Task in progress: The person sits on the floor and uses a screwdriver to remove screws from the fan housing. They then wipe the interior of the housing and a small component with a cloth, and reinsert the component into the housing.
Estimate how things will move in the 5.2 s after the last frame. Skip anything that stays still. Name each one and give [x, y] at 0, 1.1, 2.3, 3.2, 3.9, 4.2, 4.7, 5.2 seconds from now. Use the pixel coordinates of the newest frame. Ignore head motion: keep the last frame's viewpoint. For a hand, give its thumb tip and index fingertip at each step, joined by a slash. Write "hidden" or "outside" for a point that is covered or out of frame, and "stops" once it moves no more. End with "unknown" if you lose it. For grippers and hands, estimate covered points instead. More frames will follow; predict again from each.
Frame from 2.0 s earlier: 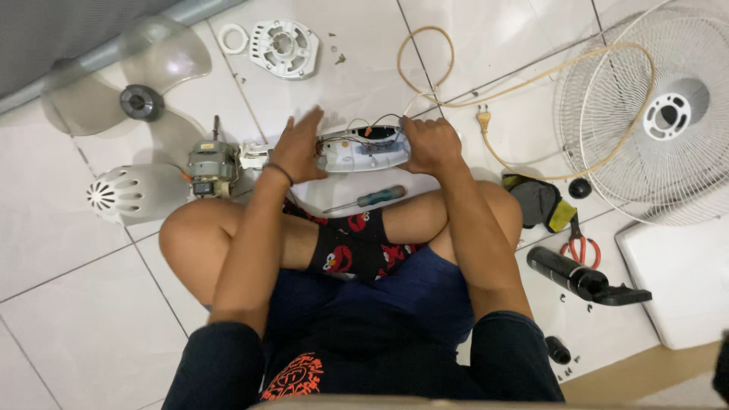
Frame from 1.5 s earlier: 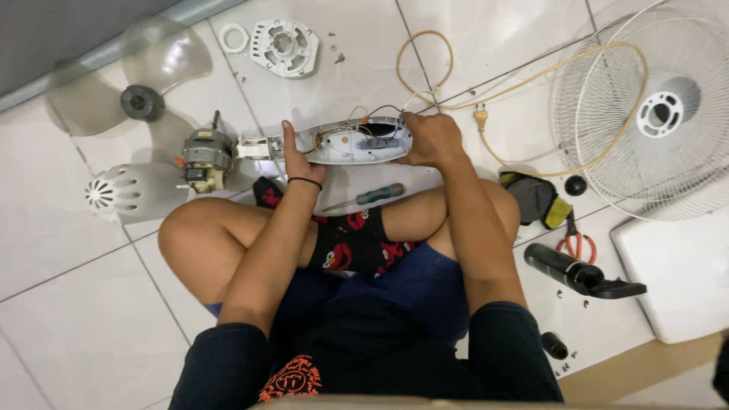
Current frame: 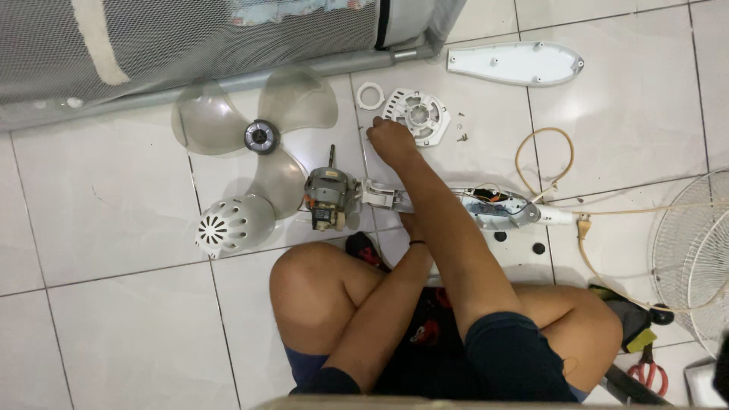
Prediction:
teal-handled screwdriver: [464, 286] [464, 286] [464, 286] [464, 286] [464, 286] [458, 281] [538, 286] [509, 255]
right hand: [377, 138]/[375, 137] [486, 232]/[488, 229] [477, 218]/[474, 220] [480, 220]/[480, 221] [486, 268]/[489, 267] [479, 284]/[475, 275] [531, 306]/[547, 294] [505, 273]/[517, 258]

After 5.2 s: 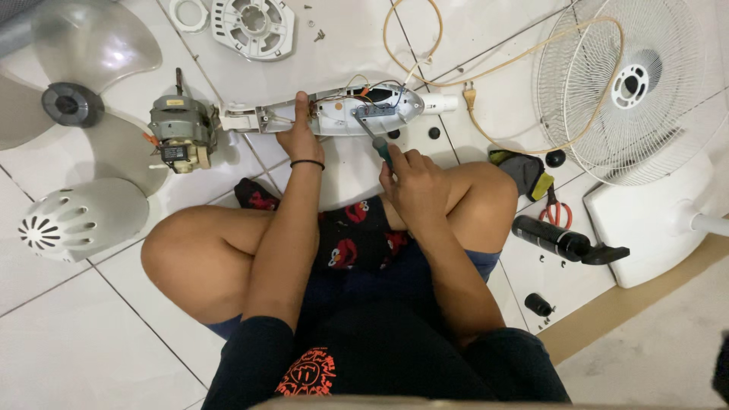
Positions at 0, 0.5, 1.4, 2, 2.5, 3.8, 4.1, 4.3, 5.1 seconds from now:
right hand: [387, 165]/[391, 145] [384, 162]/[386, 146] [370, 123]/[361, 110] [362, 121]/[364, 121] [375, 124]/[364, 112] [368, 124]/[371, 113] [370, 132]/[368, 117] [364, 127]/[365, 124] [379, 128]/[382, 128]

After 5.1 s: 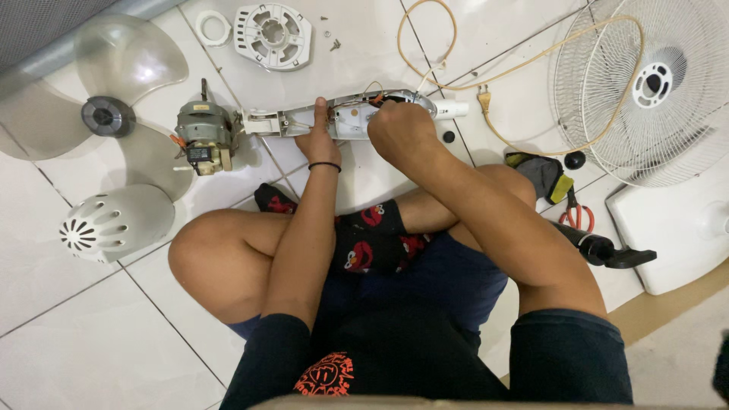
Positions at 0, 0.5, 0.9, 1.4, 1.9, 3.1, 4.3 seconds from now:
right hand: [388, 129]/[391, 129] [387, 123]/[393, 122] [384, 115]/[389, 117] [382, 117]/[387, 121] [379, 116]/[385, 120] [382, 121]/[385, 123] [376, 140]/[377, 138]

